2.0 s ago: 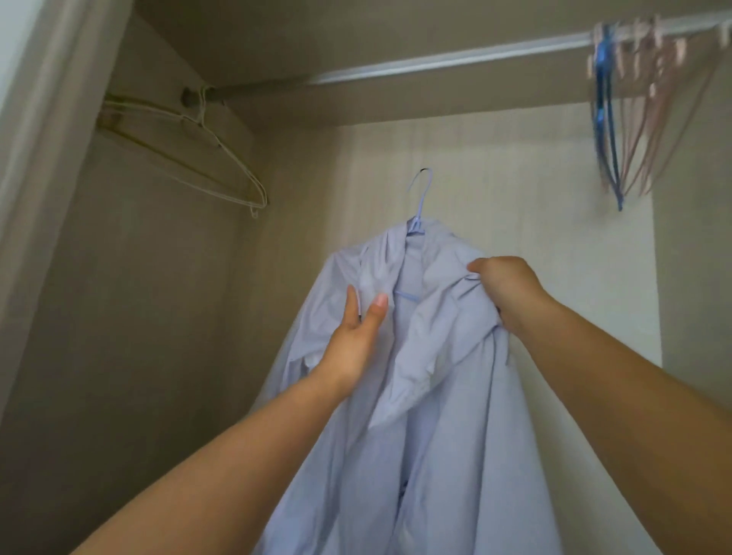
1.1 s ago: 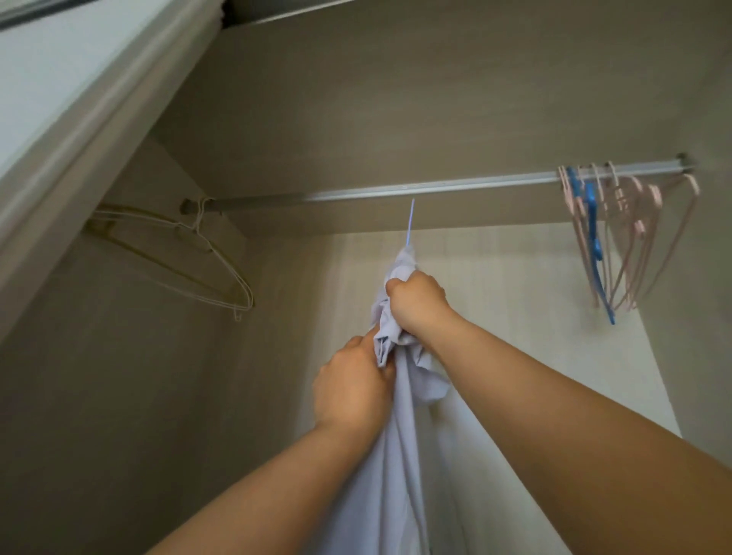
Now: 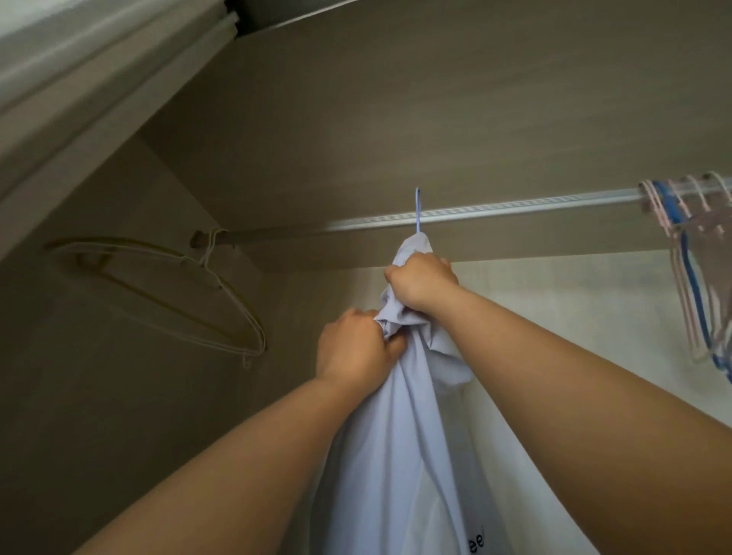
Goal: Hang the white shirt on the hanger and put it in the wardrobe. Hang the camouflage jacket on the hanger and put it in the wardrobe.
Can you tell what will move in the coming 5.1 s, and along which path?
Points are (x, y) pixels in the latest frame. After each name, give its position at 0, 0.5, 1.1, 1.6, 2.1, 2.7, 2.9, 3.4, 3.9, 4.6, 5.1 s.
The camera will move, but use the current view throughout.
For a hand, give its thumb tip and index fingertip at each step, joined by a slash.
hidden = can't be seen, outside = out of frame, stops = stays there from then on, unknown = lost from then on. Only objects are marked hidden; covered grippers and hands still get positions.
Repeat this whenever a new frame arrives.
white hooded shirt: (400, 423) (376, 420) (357, 424) (261, 429) (209, 435) outside outside outside outside hidden hidden
light blue hanger: (419, 230) (413, 234) (410, 240) (292, 251) (278, 256) (283, 237) (299, 230) hidden hidden hidden hidden
left hand: (398, 325)/(385, 335) (373, 296)/(360, 327) (336, 280)/(326, 304) (218, 293)/(203, 313) (218, 314)/(169, 261) (243, 395)/(251, 330) (222, 489)/(234, 395) unknown
right hand: (393, 266)/(399, 275) (377, 252)/(378, 271) (375, 233)/(372, 267) (410, 274)/(406, 290) (321, 347)/(324, 339) (238, 439)/(258, 367) (236, 504)/(257, 424) unknown

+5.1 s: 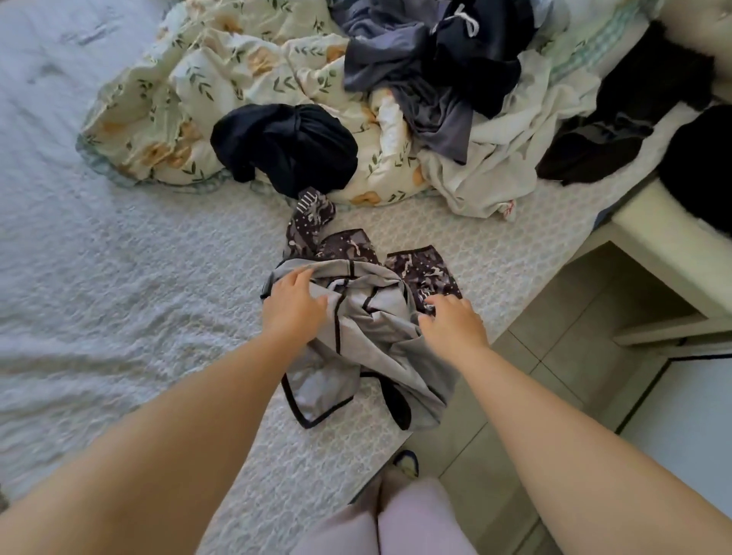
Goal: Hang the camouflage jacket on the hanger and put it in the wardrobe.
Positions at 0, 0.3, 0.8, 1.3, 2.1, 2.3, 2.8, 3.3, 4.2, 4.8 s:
camouflage jacket with gray lining: (360, 320) (354, 304) (359, 297) (367, 292) (399, 300) (421, 303) (429, 300) (549, 370) (513, 333) (540, 250)
left hand: (321, 290)/(309, 265) (311, 283)/(301, 268) (331, 315)/(334, 284) (334, 326)/(327, 312) (400, 278)/(393, 255) (410, 238)/(392, 235) (334, 219)/(313, 205) (485, 165)/(489, 184) (509, 104)/(505, 132) (359, 34)/(351, 60)
right hand: (424, 309)/(428, 293) (403, 309)/(409, 297) (384, 311)/(393, 294) (427, 290)/(413, 288) (426, 256)/(424, 257) (438, 218)/(448, 218) (485, 184)/(515, 197) (473, 158)/(483, 167) (470, 226)/(482, 211) (556, 65)/(580, 85)

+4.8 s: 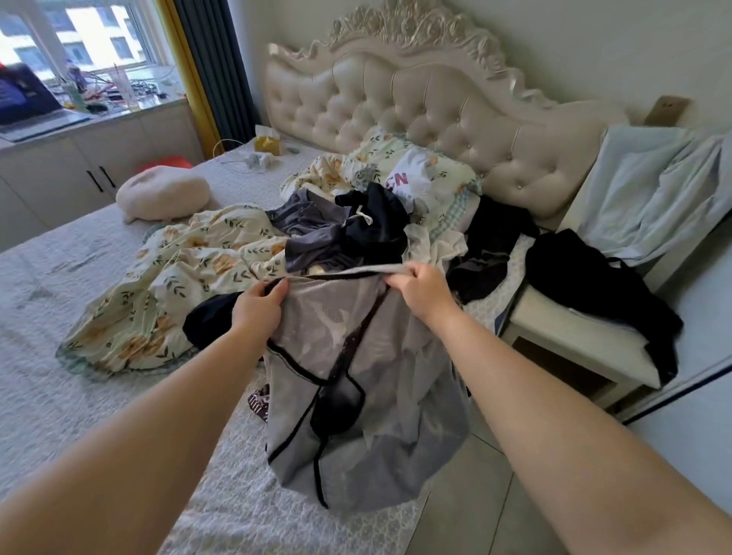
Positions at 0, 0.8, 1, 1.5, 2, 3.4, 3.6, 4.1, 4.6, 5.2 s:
camouflage jacket with gray lining: (360, 383) (355, 402) (340, 388) (324, 383) (314, 389) (328, 427) (332, 432) (322, 439) (326, 387) (330, 377)
left hand: (283, 275)/(282, 282) (339, 292)/(335, 302) (314, 275)/(319, 280) (293, 263)/(300, 280) (245, 301)/(250, 278) (277, 298)/(270, 270) (348, 323)/(327, 271) (296, 302)/(302, 321) (269, 253)/(274, 264) (236, 262)/(251, 238)
right hand: (383, 277)/(393, 287) (367, 316)/(375, 303) (393, 337)/(388, 333) (374, 324)/(394, 297) (394, 249)/(387, 258) (382, 291)/(396, 296) (339, 282)/(344, 303) (324, 335)/(346, 302) (318, 210)/(340, 216) (388, 258)/(372, 247)

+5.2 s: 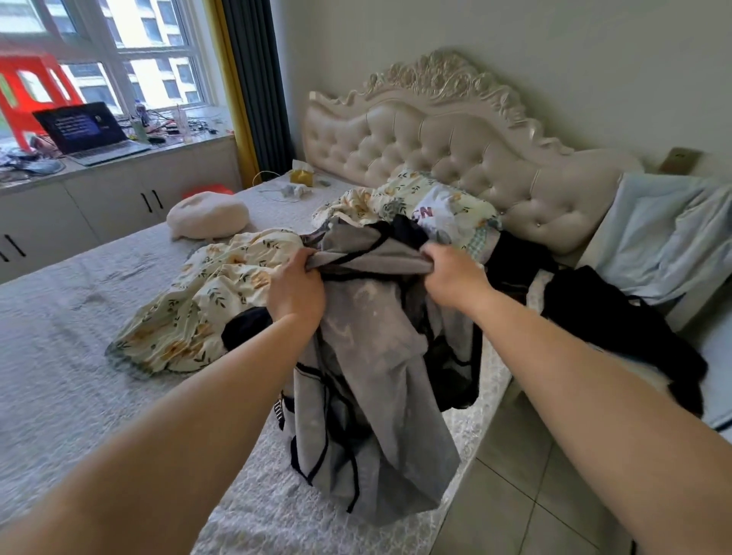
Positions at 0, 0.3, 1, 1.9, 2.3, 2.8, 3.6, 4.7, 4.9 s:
camouflage jacket with gray lining: (372, 372) (377, 401) (517, 485) outside hidden hidden hidden hidden hidden
left hand: (301, 269)/(313, 251) (344, 288)/(355, 280) (491, 374)/(447, 308) outside unknown
right hand: (427, 273)/(413, 263) (393, 314)/(410, 254) (584, 332)/(595, 328) outside unknown

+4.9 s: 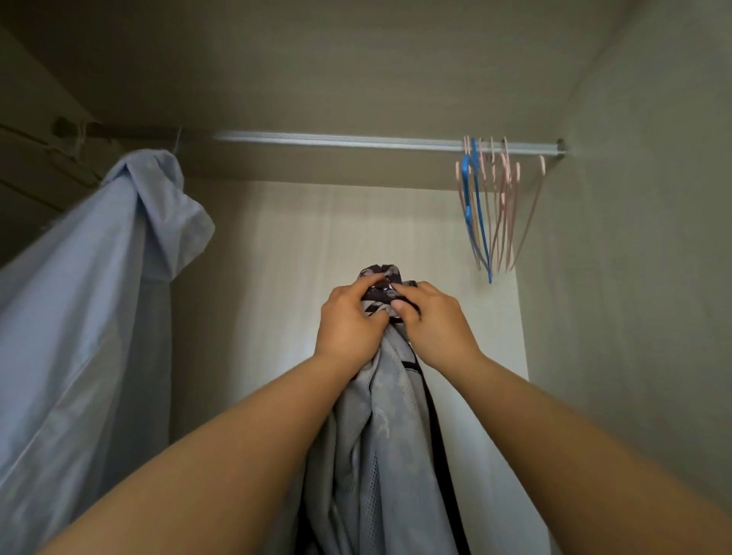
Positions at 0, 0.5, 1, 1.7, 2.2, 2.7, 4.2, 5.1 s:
camouflage jacket with gray lining: (377, 423) (370, 413) (369, 397) (391, 380) (385, 379) (343, 475) outside outside
pink wire hanger: hidden hidden hidden (473, 192) (473, 185) (411, 282) outside outside
left hand: (380, 308)/(383, 269) (379, 277)/(370, 287) (396, 261)/(385, 263) (407, 262)/(395, 267) (409, 264)/(395, 269) (373, 346)/(353, 345) outside (230, 540)/(198, 554)
right hand: (395, 298)/(386, 280) (395, 283)/(381, 258) (430, 199)/(416, 183) (508, 183)/(499, 182) (508, 183)/(501, 184) (476, 298)/(465, 285) outside outside

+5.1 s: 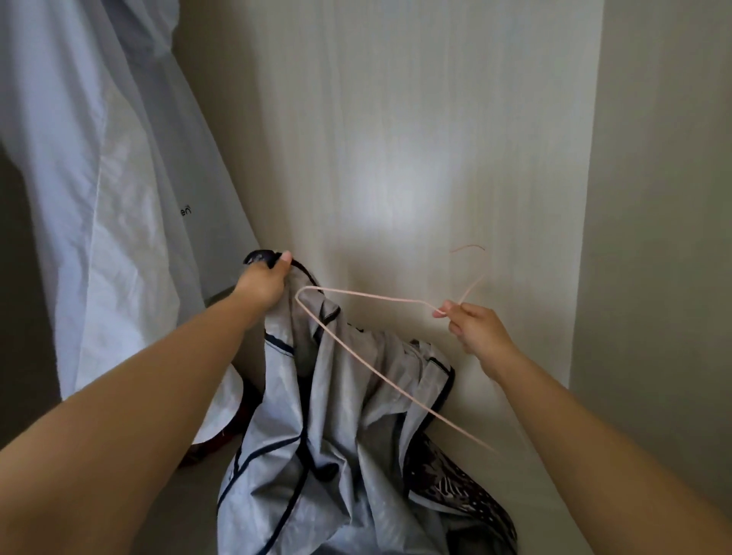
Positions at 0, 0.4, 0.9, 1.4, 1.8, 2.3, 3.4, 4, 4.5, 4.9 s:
camouflage jacket with gray lining: (343, 435) (319, 425) (296, 418) (300, 433) (306, 444) (301, 428) (314, 467) (315, 443) (305, 431) (293, 434)
pink wire hanger: (412, 343) (400, 338) (354, 347) (361, 347) (361, 356) (362, 325) (367, 373) (333, 320) (315, 308) (289, 342)
left hand: (286, 250)/(273, 264) (266, 222)/(253, 251) (256, 186)/(237, 220) (217, 274)/(184, 254) (249, 294)/(257, 287) (251, 255)/(256, 257) (356, 325)/(339, 307) (299, 283)/(296, 283) (271, 272)/(278, 272) (241, 305)/(248, 296)
right hand: (442, 302)/(431, 318) (418, 298)/(422, 313) (367, 302)/(372, 313) (384, 301)/(374, 311) (380, 307)/(371, 321) (380, 288)/(382, 304) (376, 310)/(386, 339) (477, 309)/(470, 303) (378, 384)/(395, 385) (404, 298)/(401, 315)

